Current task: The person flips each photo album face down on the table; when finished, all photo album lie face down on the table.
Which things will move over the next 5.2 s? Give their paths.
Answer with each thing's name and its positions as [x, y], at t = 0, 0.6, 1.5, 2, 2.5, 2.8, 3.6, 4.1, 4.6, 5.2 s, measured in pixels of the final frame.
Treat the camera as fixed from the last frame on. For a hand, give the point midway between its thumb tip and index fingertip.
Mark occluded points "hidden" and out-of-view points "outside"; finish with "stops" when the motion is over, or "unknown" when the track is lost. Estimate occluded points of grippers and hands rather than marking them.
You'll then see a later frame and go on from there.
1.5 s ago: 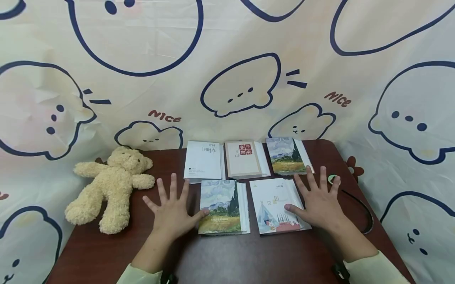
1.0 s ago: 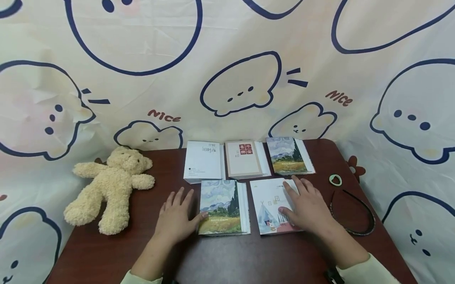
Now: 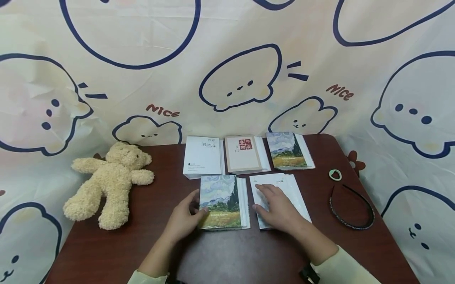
landscape painting photo album: [223, 202] [223, 202] [222, 203] [220, 203] [218, 202] [217, 201] [214, 201] [213, 201] [214, 200] [218, 199]
right hand: [250, 196] [238, 201] [228, 207] [226, 208] [223, 208] [221, 208] [215, 209] [214, 209] [214, 206] [220, 196]

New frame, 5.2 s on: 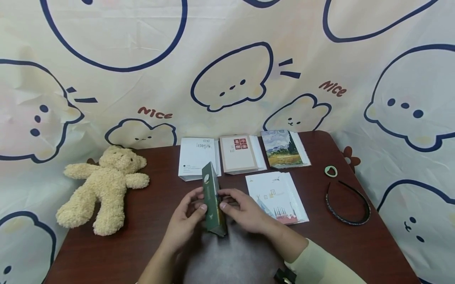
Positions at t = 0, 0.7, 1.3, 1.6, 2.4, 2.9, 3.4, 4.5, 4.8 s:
landscape painting photo album: [213, 200] [228, 199] [235, 198] [236, 200] [230, 202] [225, 204] [220, 205] stops
left hand: [200, 197] [217, 203] [225, 207] [225, 209] [219, 212] [212, 213] [206, 213] [202, 213] [203, 212]
right hand: [215, 197] [229, 188] [240, 188] [244, 188] [243, 194] [237, 197] [232, 199] [230, 202] [229, 204]

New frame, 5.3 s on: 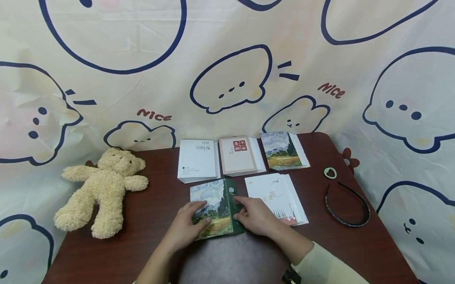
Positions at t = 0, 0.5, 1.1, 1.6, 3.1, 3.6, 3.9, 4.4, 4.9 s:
left hand: [205, 210] [215, 207] [227, 205] [237, 205] [253, 208] [254, 208] [252, 206] [247, 204] [246, 203]
right hand: [228, 206] [234, 203] [244, 202] [254, 201] [285, 200] [285, 200] [284, 200] [279, 202] [274, 202]

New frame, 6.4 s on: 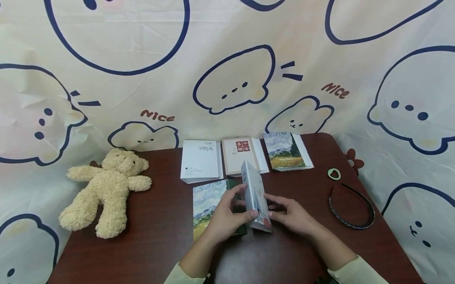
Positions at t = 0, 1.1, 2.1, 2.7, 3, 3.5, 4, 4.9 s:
white and blue illustrated photo album: [257, 199] [256, 197] [269, 195] [275, 195] [278, 196] [282, 198] [283, 200] [275, 201]
left hand: [247, 197] [245, 192] [256, 200] [263, 207] [265, 210] [268, 215] [266, 217] [263, 214]
right hand: [261, 204] [257, 197] [269, 177] [278, 177] [282, 179] [288, 183] [292, 187] [287, 190]

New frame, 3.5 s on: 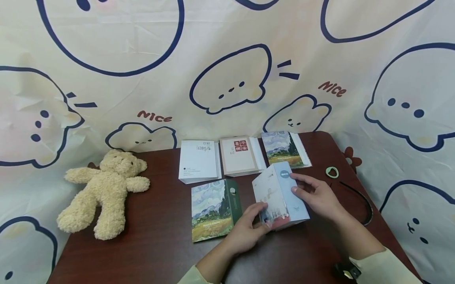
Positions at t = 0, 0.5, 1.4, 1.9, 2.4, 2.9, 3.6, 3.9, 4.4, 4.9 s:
white and blue illustrated photo album: [279, 197] [280, 199] [273, 200] [270, 201] stops
left hand: [266, 214] [264, 216] [261, 213] [259, 213] [257, 211] [260, 207] [267, 187] [269, 179] [267, 167] [268, 162]
right hand: [286, 182] [290, 186] [285, 189] [284, 192] [283, 193] [284, 190] [294, 170] [295, 162] [295, 153] [293, 153]

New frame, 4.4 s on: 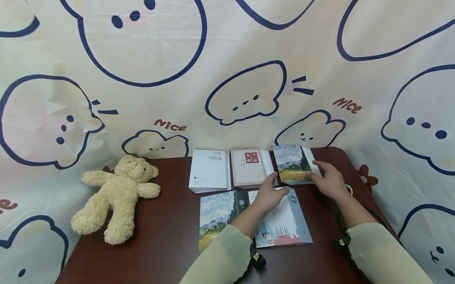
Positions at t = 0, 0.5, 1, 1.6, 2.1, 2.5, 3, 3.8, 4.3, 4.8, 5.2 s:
landscape painting photo album: [295, 165] [295, 165] [294, 165] [293, 166] [294, 164] [294, 161] [291, 160] [287, 158] stops
left hand: [278, 179] [279, 174] [280, 174] [280, 174] [280, 171] [279, 169] [280, 168] [282, 163] [284, 162] stops
right hand: [307, 167] [305, 167] [301, 167] [301, 169] [300, 168] [298, 167] [295, 167] [288, 165] [287, 164] [287, 158] [288, 152]

